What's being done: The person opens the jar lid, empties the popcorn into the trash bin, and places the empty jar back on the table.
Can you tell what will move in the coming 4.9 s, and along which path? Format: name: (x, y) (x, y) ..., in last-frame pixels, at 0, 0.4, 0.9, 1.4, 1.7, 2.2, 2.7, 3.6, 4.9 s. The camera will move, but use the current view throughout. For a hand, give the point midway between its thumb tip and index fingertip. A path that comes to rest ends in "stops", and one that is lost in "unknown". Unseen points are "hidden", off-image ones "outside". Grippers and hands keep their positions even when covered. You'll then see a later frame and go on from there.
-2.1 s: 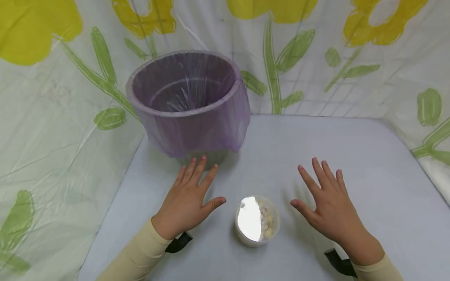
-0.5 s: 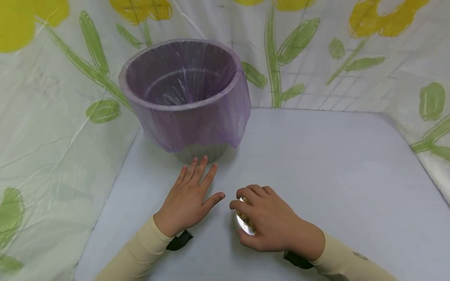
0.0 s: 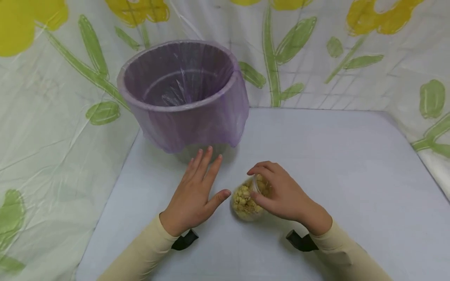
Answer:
clear plastic jar: (248, 200) (255, 181) (259, 177) (257, 175) (257, 175) (254, 178) (253, 181) (254, 205) (252, 176)
clear round jar lid: (262, 188) (272, 172) (275, 165) (274, 162) (271, 163) (267, 169) (266, 172) (271, 188) (264, 165)
yellow popcorn: (245, 201) (250, 182) (254, 180) (252, 179) (252, 178) (251, 181) (250, 185) (248, 210) (247, 178)
left hand: (222, 174) (245, 182) (256, 188) (252, 178) (253, 176) (252, 178) (253, 181) (256, 200) (250, 177)
right hand: (246, 185) (255, 162) (257, 153) (258, 150) (258, 153) (252, 159) (250, 164) (252, 196) (262, 150)

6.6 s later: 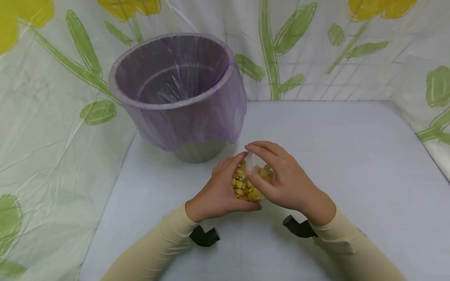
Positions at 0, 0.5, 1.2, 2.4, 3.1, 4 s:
clear plastic jar: (248, 183) (252, 203) (254, 207) (242, 167) (246, 170) (259, 189)
clear round jar lid: (259, 172) (262, 182) (265, 184) (255, 158) (258, 162) (274, 181)
yellow popcorn: (247, 185) (250, 207) (253, 211) (240, 169) (245, 173) (257, 191)
left hand: (252, 179) (256, 193) (256, 198) (247, 170) (248, 171) (263, 187)
right hand: (243, 161) (248, 176) (254, 179) (248, 147) (244, 151) (259, 180)

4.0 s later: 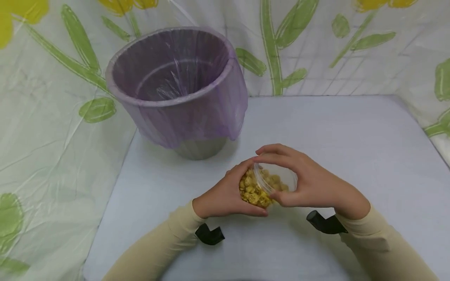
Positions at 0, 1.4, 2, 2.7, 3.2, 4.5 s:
clear plastic jar: (260, 187) (255, 192) (255, 190) (256, 190) (256, 190) (250, 191)
clear round jar lid: (275, 179) (287, 175) (306, 170) (334, 164) (333, 169) (323, 173)
left hand: (264, 186) (252, 185) (250, 185) (249, 186) (249, 187) (245, 187)
right hand: (260, 178) (273, 176) (292, 168) (321, 159) (323, 161) (310, 173)

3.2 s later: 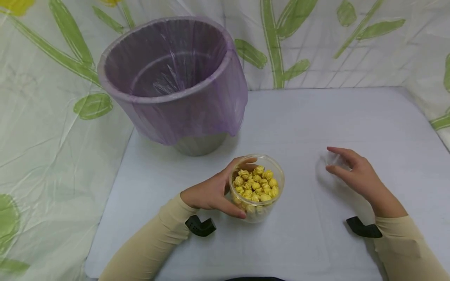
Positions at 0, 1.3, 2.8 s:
clear round jar lid: (336, 165) (325, 170) (327, 170)
right hand: (325, 157) (312, 169) (304, 104)

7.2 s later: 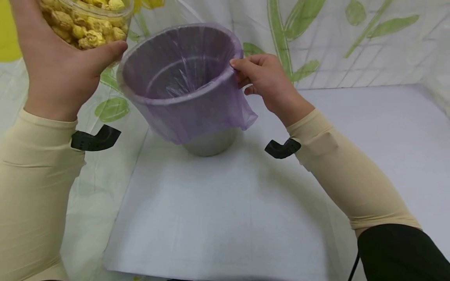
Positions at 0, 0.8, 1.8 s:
clear plastic jar: (86, 20) (112, 24) (119, 25)
yellow popcorn: (86, 23) (112, 25) (123, 29)
left hand: (90, 8) (106, 6) (112, 7)

